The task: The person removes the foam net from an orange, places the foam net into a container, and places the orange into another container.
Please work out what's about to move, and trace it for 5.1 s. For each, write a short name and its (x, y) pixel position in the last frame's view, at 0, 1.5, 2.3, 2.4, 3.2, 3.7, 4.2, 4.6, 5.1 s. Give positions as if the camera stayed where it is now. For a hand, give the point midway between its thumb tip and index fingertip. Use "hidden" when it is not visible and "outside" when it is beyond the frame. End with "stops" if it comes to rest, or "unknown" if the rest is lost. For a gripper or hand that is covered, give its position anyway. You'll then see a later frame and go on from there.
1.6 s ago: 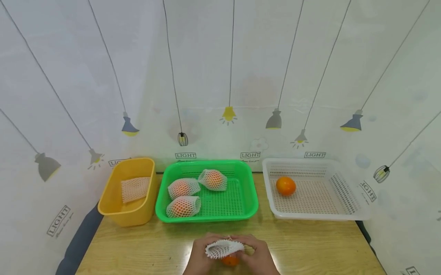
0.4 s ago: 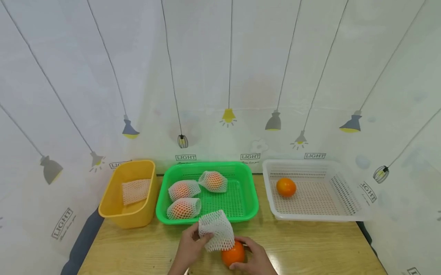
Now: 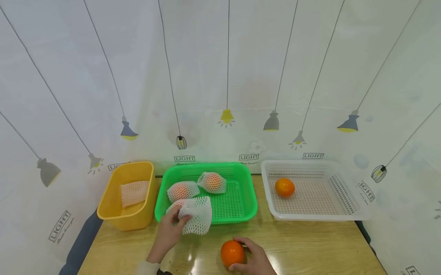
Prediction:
orange: (233, 254) (233, 254) (233, 254) (233, 254) (233, 253) (233, 252) (232, 252) (232, 251) (237, 238)
white foam net: (194, 215) (132, 188) (134, 200) (134, 201) (130, 206) stops
left hand: (193, 210) (131, 175) (136, 196) (137, 194) (137, 192) (134, 196) (139, 186) (146, 181) (166, 184)
right hand: (231, 245) (232, 244) (232, 244) (232, 244) (231, 245) (231, 244) (231, 245) (231, 243) (236, 231)

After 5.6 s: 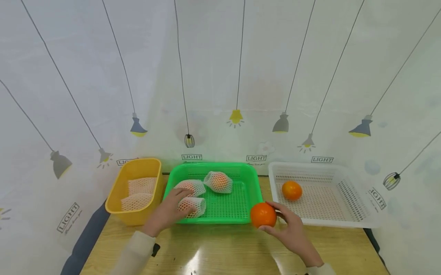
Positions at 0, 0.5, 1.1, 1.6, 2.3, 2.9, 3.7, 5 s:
orange: (263, 216) (281, 196) (302, 178) (308, 174) (308, 181) (306, 185) (308, 187) (310, 192)
left hand: (196, 197) (209, 212) (209, 217) stops
right hand: (261, 211) (278, 191) (298, 174) (302, 169) (304, 177) (303, 181) (305, 175) (259, 172)

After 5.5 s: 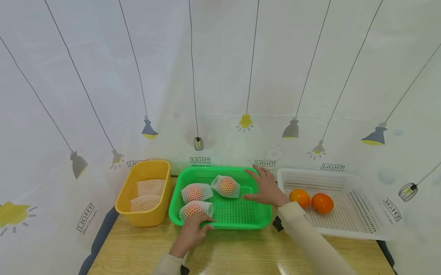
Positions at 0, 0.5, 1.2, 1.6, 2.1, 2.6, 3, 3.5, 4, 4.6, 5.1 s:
orange: (227, 186) (227, 186) (224, 185) (223, 188) (224, 189) (228, 186) (231, 184) (237, 187) (243, 197) (253, 215) (250, 232)
white foam net: (226, 186) (226, 186) (221, 185) (220, 188) (221, 189) (225, 186) (229, 184) (235, 187) (242, 197) (252, 216) (250, 234)
left hand: (216, 220) (216, 220) (216, 221) (216, 221) (216, 221) (216, 220) (216, 220) (216, 220) (217, 219) (218, 218) (227, 229)
right hand: (243, 181) (231, 184) (222, 184) (221, 186) (222, 187) (226, 183) (229, 181) (236, 184) (243, 193) (252, 209) (252, 225)

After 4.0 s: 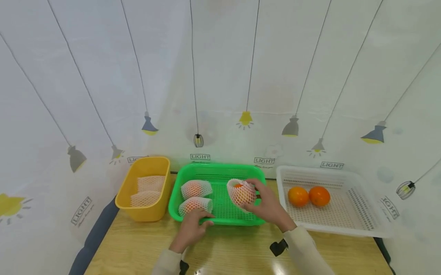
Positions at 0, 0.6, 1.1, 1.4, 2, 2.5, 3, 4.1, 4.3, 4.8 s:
orange: (242, 193) (251, 211) (249, 228) (245, 237) (242, 251) (242, 255) (242, 258) stops
white foam net: (241, 194) (251, 213) (249, 230) (245, 238) (242, 252) (242, 255) (242, 257) (240, 255) stops
left hand: (216, 215) (217, 214) (226, 225) (233, 232) (239, 240) stops
right hand: (242, 190) (251, 206) (251, 222) (248, 230) (242, 242) (244, 245) (244, 244) (243, 244) (244, 245) (242, 241)

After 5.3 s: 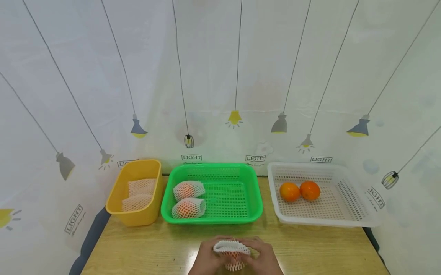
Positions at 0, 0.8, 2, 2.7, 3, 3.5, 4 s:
white foam net: (232, 251) (230, 244) (212, 221) (175, 187) (159, 175) (147, 165) (138, 176)
left hand: (234, 243) (231, 236) (208, 215) (170, 179) (156, 167) (144, 157) (139, 164)

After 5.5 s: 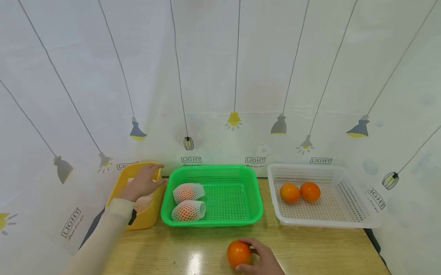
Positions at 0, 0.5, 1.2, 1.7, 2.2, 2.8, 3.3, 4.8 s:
orange: (239, 254) (247, 239) (270, 209) (294, 190) (315, 178) (326, 180) (329, 192) (327, 193)
left hand: (169, 171) (190, 187) (213, 215) stops
right hand: (237, 246) (245, 231) (267, 204) (290, 186) (308, 174) (321, 177) (323, 187) (311, 174)

